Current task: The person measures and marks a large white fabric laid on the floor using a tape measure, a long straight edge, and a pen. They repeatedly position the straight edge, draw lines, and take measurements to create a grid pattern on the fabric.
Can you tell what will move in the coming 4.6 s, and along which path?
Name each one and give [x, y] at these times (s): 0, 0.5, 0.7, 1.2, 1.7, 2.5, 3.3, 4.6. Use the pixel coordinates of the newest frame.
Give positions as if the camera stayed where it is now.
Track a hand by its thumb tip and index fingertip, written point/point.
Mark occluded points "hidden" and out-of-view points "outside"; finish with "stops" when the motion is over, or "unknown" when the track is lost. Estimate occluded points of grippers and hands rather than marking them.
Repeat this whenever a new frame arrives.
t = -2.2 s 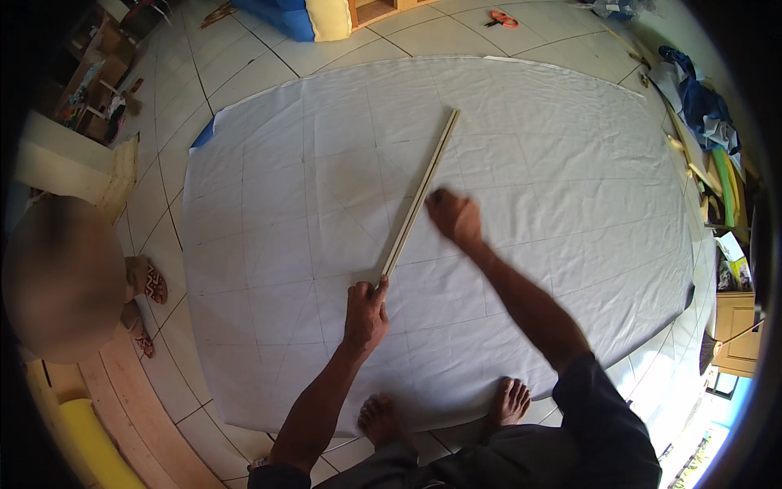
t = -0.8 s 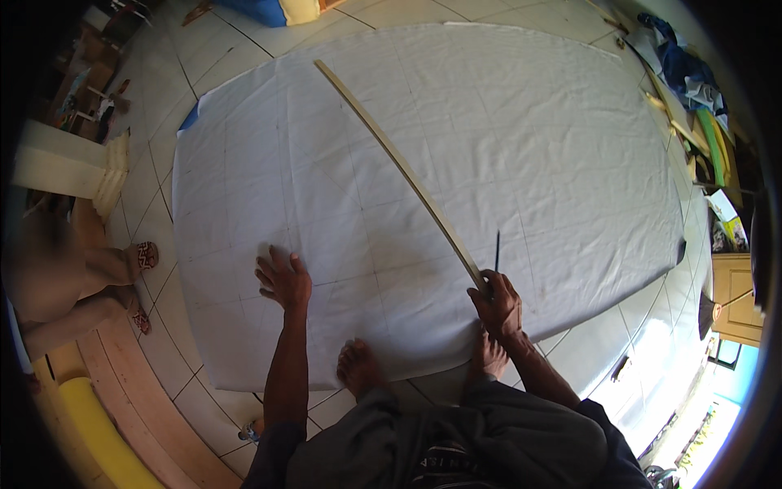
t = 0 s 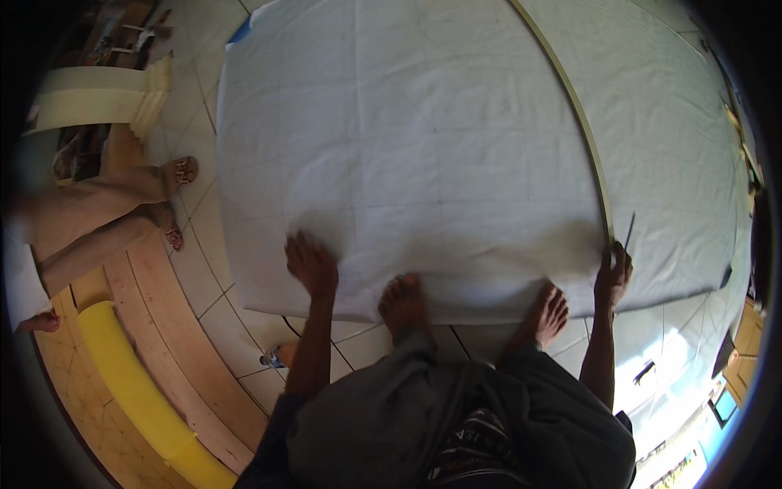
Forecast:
long metal straight edge: [579, 116] [571, 93] [570, 94] [588, 143] stops
blue pencil: [629, 235] [629, 209] [617, 224] [496, 265] [564, 261] [571, 298] hidden [532, 298]
teal tape measure: hidden [317, 335] [318, 335] [460, 275] [395, 262] [517, 159] [519, 176] [527, 177]
left hand: [317, 245]/[296, 233] [327, 349]/[297, 337] [333, 333]/[308, 317] [469, 286]/[466, 250] [407, 268]/[399, 263] [516, 180]/[511, 169] [518, 184]/[512, 177] [526, 174]/[516, 176]
right hand: [607, 251]/[618, 241] [616, 220]/[623, 205] [605, 208]/[608, 199] [477, 282]/[479, 273] [545, 269]/[549, 270] [562, 296]/[566, 289] [521, 272]/[528, 277] [533, 298]/[537, 288]

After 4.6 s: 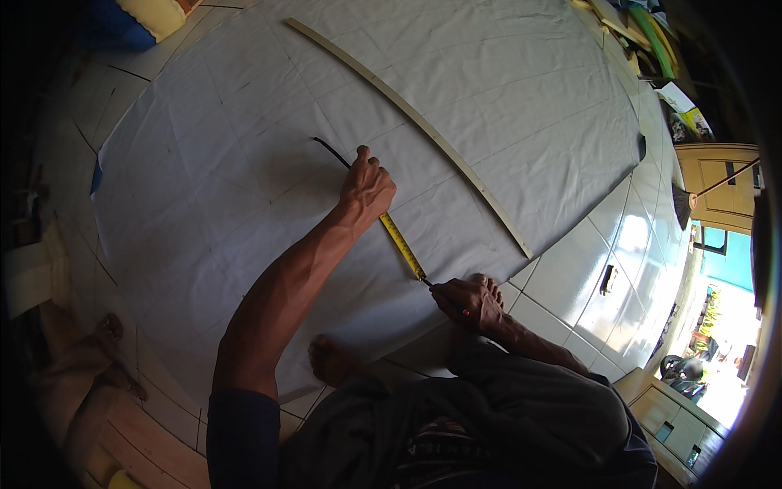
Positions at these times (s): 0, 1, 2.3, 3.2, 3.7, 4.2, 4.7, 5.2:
long metal straight edge: [423, 125] [367, 156] [347, 178] [345, 178] [349, 159] [372, 177] [440, 114] [456, 106]
blue pencil: [442, 295] [422, 212] [415, 250] [440, 312] [435, 240] [466, 244] [531, 193] [435, 237]
teal tape measure: [371, 196] hidden [284, 376] [284, 376] [284, 376] [284, 376] [303, 347] [322, 319]
left hand: [379, 187]/[372, 194] [271, 297]/[253, 284] [356, 204]/[326, 157] [363, 202]/[332, 159] [360, 182]/[346, 145] [371, 190]/[367, 154] [277, 345]/[254, 328] [340, 324]/[314, 296]
right hand: [443, 294]/[442, 284] [412, 248]/[415, 223] [405, 282]/[408, 265] [444, 318]/[437, 306] [426, 279]/[428, 261] [471, 281]/[468, 265] [518, 219]/[522, 203] [434, 230]/[431, 220]

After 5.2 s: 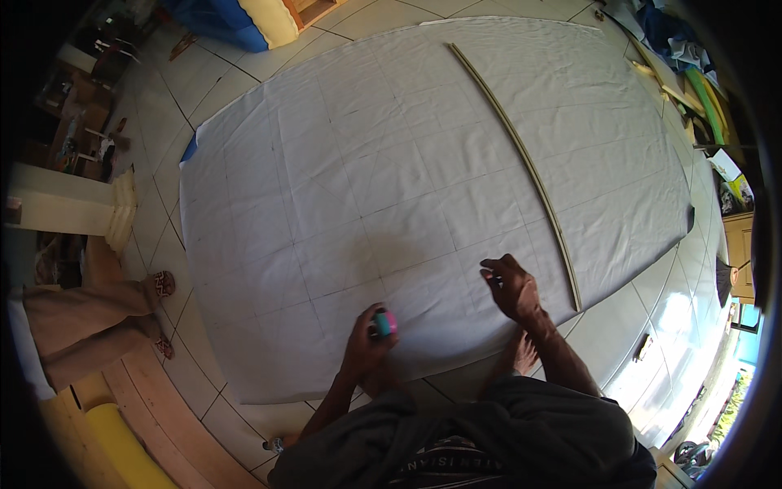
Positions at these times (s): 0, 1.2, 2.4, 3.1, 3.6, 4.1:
long metal straight edge: [529, 165] [376, 239] [371, 235] [375, 237] stops
blue pencil: [495, 278] [456, 313] hidden hidden [499, 323] [402, 230]
teal tape measure: [384, 324] [305, 337] stops
left hand: [393, 339]/[376, 308] [387, 257]/[359, 228] [392, 262]/[362, 234] [395, 263]/[359, 234] unknown
right hand: [495, 272]/[494, 262] [454, 313]/[460, 304] [472, 329]/[473, 316] [476, 332]/[476, 314] [489, 318]/[493, 302] [399, 235]/[397, 225]

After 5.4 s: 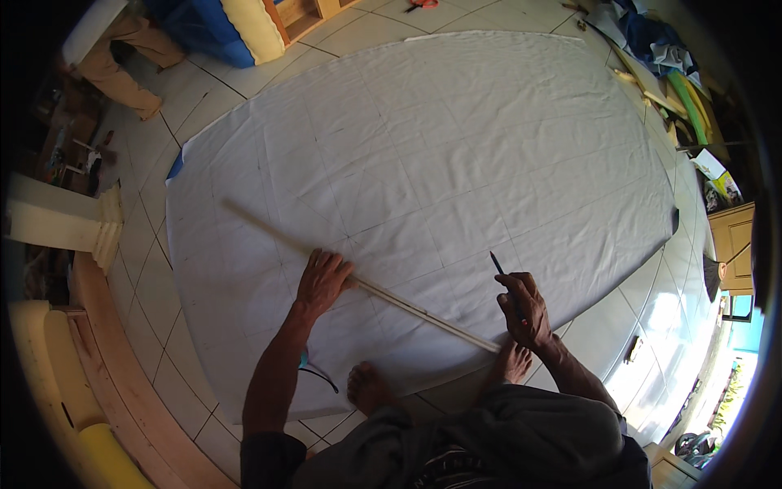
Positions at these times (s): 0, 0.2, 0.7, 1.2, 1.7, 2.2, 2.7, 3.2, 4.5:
long metal straight edge: [345, 274] [319, 289] [382, 292] [393, 290] [395, 288] [401, 277] [400, 284] [389, 286] [585, 196]
blue pencil: [501, 271] [489, 246] [435, 217] [426, 206] [424, 205] [423, 204] [430, 253] [436, 310] hidden
left hand: [352, 284]/[344, 266] [332, 292]/[320, 284] [383, 311]/[371, 297] [399, 322]/[385, 297] [399, 318]/[386, 294] [399, 319]/[391, 290] [393, 315]/[393, 291] [394, 310]/[380, 285] [227, 337]/[212, 330]
right hand: [500, 296]/[500, 275] [492, 276]/[490, 255] [436, 222]/[435, 214] [426, 209]/[428, 208] [422, 204]/[430, 208] [419, 207]/[426, 207] [400, 369]/[402, 358] [425, 309]/[428, 302] [555, 289]/[566, 277]

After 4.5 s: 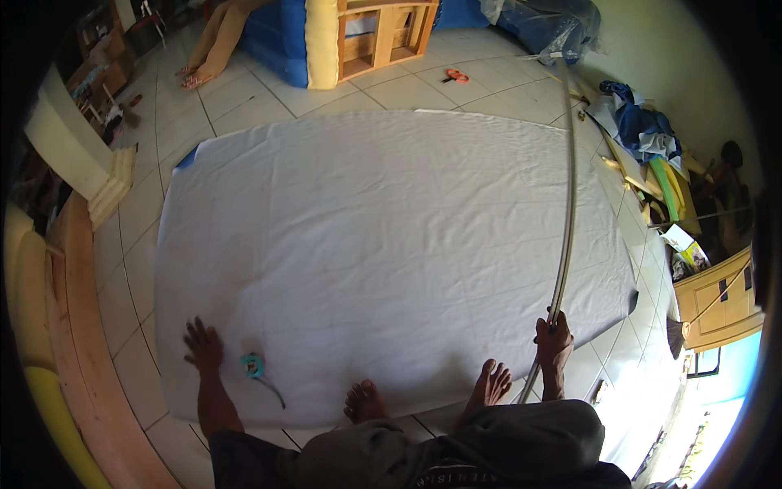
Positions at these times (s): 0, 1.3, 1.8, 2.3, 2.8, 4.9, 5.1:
long metal straight edge: [566, 251] [389, 241] [387, 244] [388, 244] [383, 240] [349, 265] [349, 261]
blue pencil: hidden [494, 322] [495, 326] [495, 324] [394, 198] [420, 188] [417, 181]
left hand: [212, 333]/[197, 322] [378, 240]/[360, 215] [380, 249]/[353, 218] [389, 253]/[356, 217] [397, 254]/[361, 216] [347, 272]/[347, 256] [347, 268]/[347, 252]
right hand: [537, 323]/[545, 315] [456, 326]/[458, 310] [458, 324]/[459, 309] [459, 323]/[459, 310] [395, 199]/[393, 198] [419, 189]/[419, 185] [417, 184]/[416, 180]

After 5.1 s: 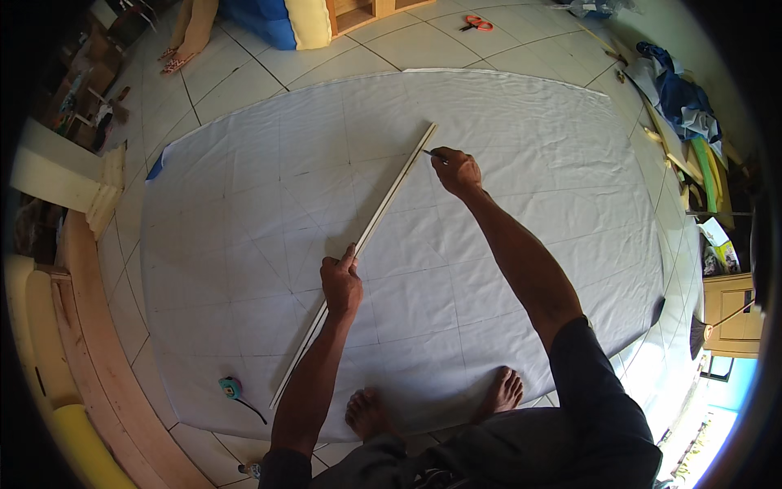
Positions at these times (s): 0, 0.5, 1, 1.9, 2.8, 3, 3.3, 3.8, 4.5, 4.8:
long metal straight edge: [354, 254] [359, 264] [368, 262] [373, 261] [345, 182] [356, 224] [368, 291] [374, 300] [361, 328] [364, 385]
blue pencil: [434, 154] [432, 149] [430, 150] [427, 152] [441, 295] [464, 285] [469, 349] [483, 357] stops
left hand: [352, 263]/[352, 244] [360, 263]/[360, 250] [366, 268]/[366, 252] [369, 270]/[367, 254] [352, 152]/[327, 146] [345, 185]/[315, 184] [357, 287]/[338, 275] [362, 297]/[348, 274] [343, 316]/[330, 300] [317, 390]/[303, 376]
right hand: [434, 158]/[433, 152] [430, 152]/[430, 148] [428, 152]/[429, 148] [422, 155]/[424, 154] [418, 344]/[421, 316] [429, 339]/[440, 311] [456, 384]/[461, 370] [465, 396]/[470, 382] [479, 383]/[476, 372] [495, 373]/[487, 367]

